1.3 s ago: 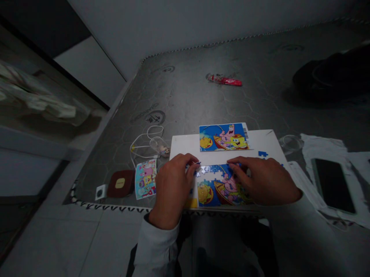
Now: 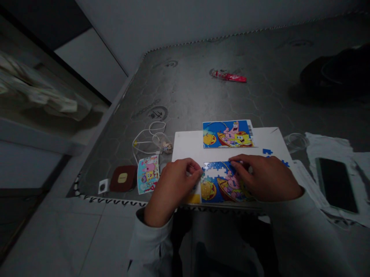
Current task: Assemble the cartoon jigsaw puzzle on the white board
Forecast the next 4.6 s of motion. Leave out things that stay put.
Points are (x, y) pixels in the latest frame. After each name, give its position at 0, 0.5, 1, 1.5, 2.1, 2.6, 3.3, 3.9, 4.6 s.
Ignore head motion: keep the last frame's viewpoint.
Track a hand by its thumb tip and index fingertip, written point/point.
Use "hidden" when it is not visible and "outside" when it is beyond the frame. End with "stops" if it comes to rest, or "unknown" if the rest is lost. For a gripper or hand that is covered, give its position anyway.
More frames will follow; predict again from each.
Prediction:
blue jigsaw piece: hidden (203, 172) (202, 168) (201, 166) (203, 167) (205, 168) (205, 170) (206, 167) (214, 173)
left hand: (201, 171)/(200, 172) (201, 173)/(199, 176) (200, 167)/(200, 170) (197, 164)/(200, 166) (200, 167)/(202, 165) (203, 169)/(205, 168) (204, 169)/(202, 169) (205, 168)/(205, 167) (212, 173)/(213, 162)
right hand: (234, 162)/(230, 161) (234, 162)/(230, 161) (234, 163)/(230, 161) (234, 162)/(230, 161) (234, 163)/(230, 161) (235, 162)/(230, 161) (234, 164)/(230, 161) (228, 166)/(224, 164) (218, 172)/(219, 175)

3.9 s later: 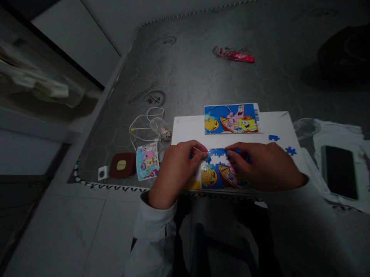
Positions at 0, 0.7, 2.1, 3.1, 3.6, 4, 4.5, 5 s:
blue jigsaw piece: (208, 153) (216, 159) (207, 157) (202, 158) (192, 156) stops
left hand: (206, 154)/(206, 154) (214, 159)/(216, 148) (204, 157)/(203, 159) (199, 157)/(197, 157) (185, 154)/(186, 152) (195, 158)/(196, 158) (186, 151)/(186, 151) (187, 150)/(184, 147)
right hand: (231, 152)/(227, 150) (220, 158)/(221, 161) (221, 159)/(220, 161) (215, 167)/(216, 168) (222, 161)/(224, 162) (222, 162)/(223, 162) (224, 159)/(228, 161) (225, 158)/(228, 161)

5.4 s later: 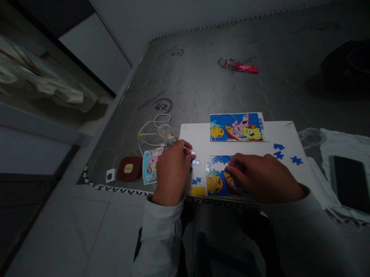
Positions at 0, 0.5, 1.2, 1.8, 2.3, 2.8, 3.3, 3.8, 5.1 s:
blue jigsaw piece: (193, 152) (197, 154) (208, 158) (209, 157) (210, 160) (211, 163) (211, 167) hidden hidden
left hand: (192, 157)/(192, 151) (195, 155)/(194, 151) (205, 156)/(207, 157) (204, 154)/(210, 154) (206, 156)/(211, 160) (208, 163)/(208, 162) (209, 168)/(207, 165) (210, 178)/(206, 173) (209, 177)/(206, 171)
right hand: (230, 166)/(233, 169) (230, 165)/(234, 169) (227, 167)/(229, 169) (224, 168)/(220, 162) (225, 168)/(222, 164) (223, 168)/(222, 162) (224, 167)/(221, 164) stops

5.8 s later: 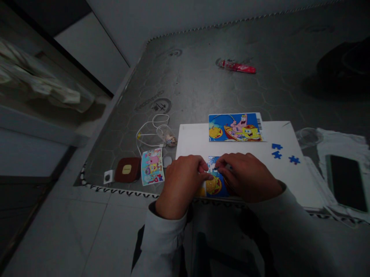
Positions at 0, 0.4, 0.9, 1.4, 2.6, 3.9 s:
left hand: (209, 177)/(205, 172) (209, 177)/(205, 172) (209, 177)/(205, 171) (208, 177)/(204, 172) (208, 162)/(207, 161) (202, 163)/(200, 162)
right hand: (221, 167)/(218, 168) (218, 165)/(213, 164) (216, 165)/(212, 165) (216, 166)/(212, 165) (218, 166)/(217, 163) (229, 165)/(229, 165)

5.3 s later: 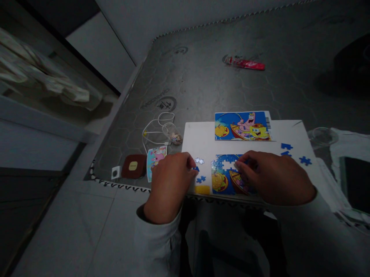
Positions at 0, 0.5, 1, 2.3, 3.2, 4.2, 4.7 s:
blue jigsaw piece: (196, 169) (213, 158) (213, 156) (214, 158) (216, 158) hidden hidden
left hand: (193, 170)/(193, 169) (210, 156)/(213, 156) (209, 153)/(211, 153) (212, 154)/(214, 156) (213, 157)/(213, 156) (196, 178)/(196, 173) (197, 180)/(200, 179)
right hand: (239, 162)/(242, 165) (237, 162)/(240, 166) (239, 161)/(240, 165) (235, 163)/(235, 165) (226, 168)/(220, 158) (235, 163)/(232, 158) (248, 158)/(244, 155)

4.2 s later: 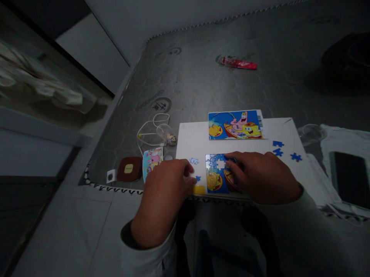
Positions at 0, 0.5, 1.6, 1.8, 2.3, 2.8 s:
blue jigsaw piece: (198, 178) (198, 180) (222, 165) (224, 165) hidden hidden
left hand: (191, 179)/(191, 173) (192, 180)/(194, 180) (218, 168)/(219, 168) (220, 167)/(223, 166) (225, 161)/(224, 163) (227, 162)/(223, 166)
right hand: (229, 162)/(226, 157) (241, 157)/(238, 154) (227, 161)/(224, 165) (228, 160)/(227, 166) (239, 159)/(242, 161) (238, 163)/(240, 164)

